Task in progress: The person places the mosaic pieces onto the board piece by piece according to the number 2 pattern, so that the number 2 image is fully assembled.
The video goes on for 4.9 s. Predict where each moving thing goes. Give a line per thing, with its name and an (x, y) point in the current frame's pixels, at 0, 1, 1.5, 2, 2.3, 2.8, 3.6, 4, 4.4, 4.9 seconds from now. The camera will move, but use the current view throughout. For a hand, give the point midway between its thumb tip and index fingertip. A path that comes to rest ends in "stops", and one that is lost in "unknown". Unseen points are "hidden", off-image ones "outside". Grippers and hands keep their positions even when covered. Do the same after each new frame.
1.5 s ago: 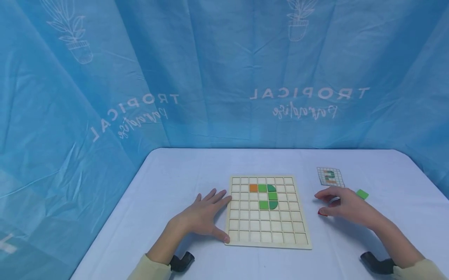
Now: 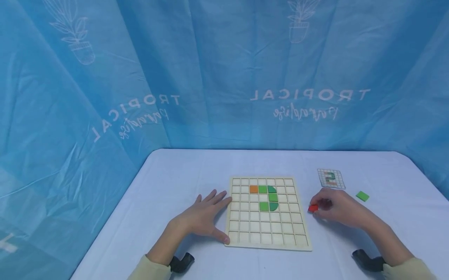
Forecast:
red quarter-circle tile: (313, 208) (283, 200) (271, 201) (260, 201) (256, 202) (255, 205) stops
right hand: (306, 209) (276, 202) (265, 202) (254, 203) (250, 204) (249, 207) (249, 208) (249, 208) (251, 205) (266, 201)

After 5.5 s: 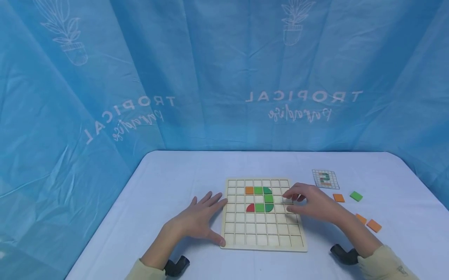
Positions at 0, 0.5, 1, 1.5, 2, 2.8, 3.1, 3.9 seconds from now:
right hand: (279, 203) (291, 205) (301, 205) (318, 200) (335, 196) (346, 192) (346, 194) (347, 197)

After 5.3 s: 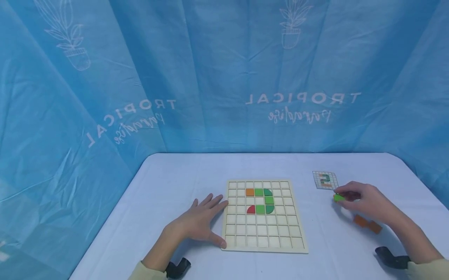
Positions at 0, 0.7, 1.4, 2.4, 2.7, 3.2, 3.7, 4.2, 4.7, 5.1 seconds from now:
light green square tile: (339, 198) (321, 200) (297, 203) (265, 210) (258, 212) (253, 217) stops
right hand: (329, 197) (310, 198) (287, 203) (258, 209) (249, 212) (244, 218) (242, 219) (242, 219) (241, 218) (253, 208)

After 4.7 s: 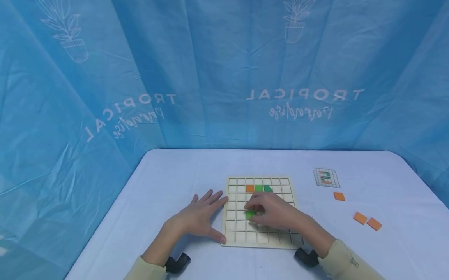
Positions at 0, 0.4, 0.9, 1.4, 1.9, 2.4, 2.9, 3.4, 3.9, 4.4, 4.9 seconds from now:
right hand: (242, 214) (253, 205) (271, 201) (293, 199) (317, 195) (332, 194) (334, 196) (334, 199) (334, 201) (335, 201) (331, 200)

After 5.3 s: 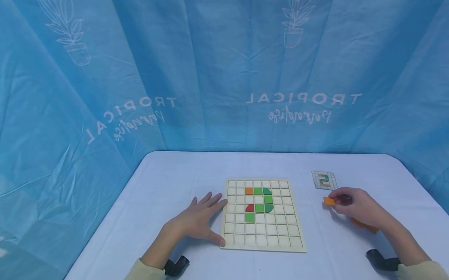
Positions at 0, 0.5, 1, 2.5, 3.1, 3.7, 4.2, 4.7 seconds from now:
orange square tile: (329, 201) (316, 204) (303, 207) (257, 221) (251, 227) stops
right hand: (323, 203) (312, 205) (300, 208) (254, 221) (247, 227) (247, 229) (263, 219) (292, 214)

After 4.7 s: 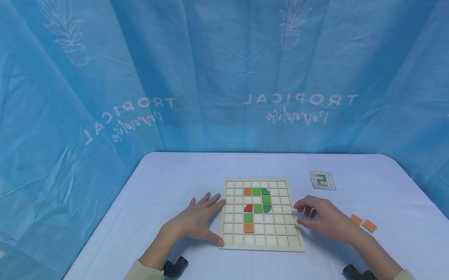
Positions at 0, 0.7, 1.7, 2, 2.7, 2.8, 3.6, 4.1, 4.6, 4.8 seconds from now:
orange square tile: (356, 220) hidden (356, 220) (357, 221) (357, 221) (356, 220) (336, 216) (318, 214) (300, 214) (293, 215)
right hand: (290, 214) (330, 215) (348, 220) (348, 221) (348, 221) (346, 220) (326, 216) (310, 214) (293, 214) (286, 215)

